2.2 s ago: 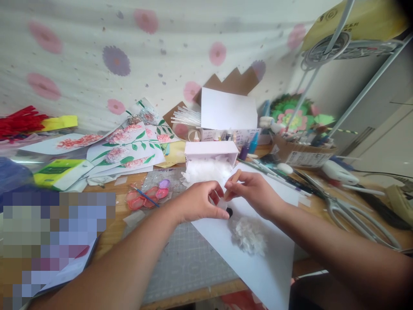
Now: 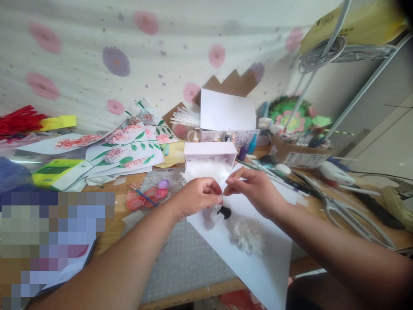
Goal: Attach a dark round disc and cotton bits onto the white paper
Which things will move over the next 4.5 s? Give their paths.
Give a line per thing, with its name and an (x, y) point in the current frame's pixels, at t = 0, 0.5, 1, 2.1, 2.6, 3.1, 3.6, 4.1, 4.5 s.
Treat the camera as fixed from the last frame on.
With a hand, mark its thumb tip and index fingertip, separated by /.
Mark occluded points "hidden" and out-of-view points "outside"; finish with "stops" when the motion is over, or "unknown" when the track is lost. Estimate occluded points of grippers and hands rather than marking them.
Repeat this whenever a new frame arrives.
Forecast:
thin wooden stick: (228, 185) (229, 217) (229, 204) hidden (226, 190) (231, 179) (213, 184) (220, 182) (214, 184)
small white cotton bit: (217, 209) (217, 226) hidden hidden (218, 211) (216, 207) stops
left hand: (221, 200)/(222, 197) (214, 226)/(216, 219) (216, 220)/(215, 219) (213, 207)/(212, 210) (211, 207)/(213, 207) (202, 187)/(201, 190) (201, 186)/(202, 181) (207, 189)/(211, 182) (201, 187)/(204, 178)
right hand: (227, 180)/(233, 188) (226, 232)/(229, 234) (224, 213)/(227, 217) (216, 205)/(218, 210) (218, 192)/(223, 200) (226, 176)/(229, 185) (218, 184)/(217, 186) (227, 178)/(227, 183) (219, 183)/(217, 184)

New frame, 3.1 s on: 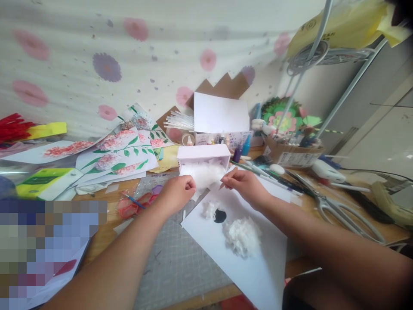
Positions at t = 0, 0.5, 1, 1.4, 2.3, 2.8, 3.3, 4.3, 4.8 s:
thin wooden stick: (225, 182) (208, 188) (215, 185) (209, 187) (232, 197) (228, 197) (232, 190) (226, 190) (229, 187)
small white cotton bit: hidden hidden (202, 189) (199, 188) (226, 206) (223, 204) (220, 202) (214, 211) (215, 210)
left hand: (196, 192)/(196, 194) (196, 190)/(197, 185) (202, 193)/(206, 186) (196, 191)/(199, 182) (224, 212)/(225, 207) (216, 202)/(218, 203) stops
right hand: (220, 180)/(223, 188) (213, 187)/(212, 189) (222, 181)/(222, 186) (214, 186)/(212, 187) (234, 194)/(234, 199) (228, 193)/(229, 197) (227, 190)/(231, 194) (223, 194)/(223, 199) (224, 189)/(227, 194)

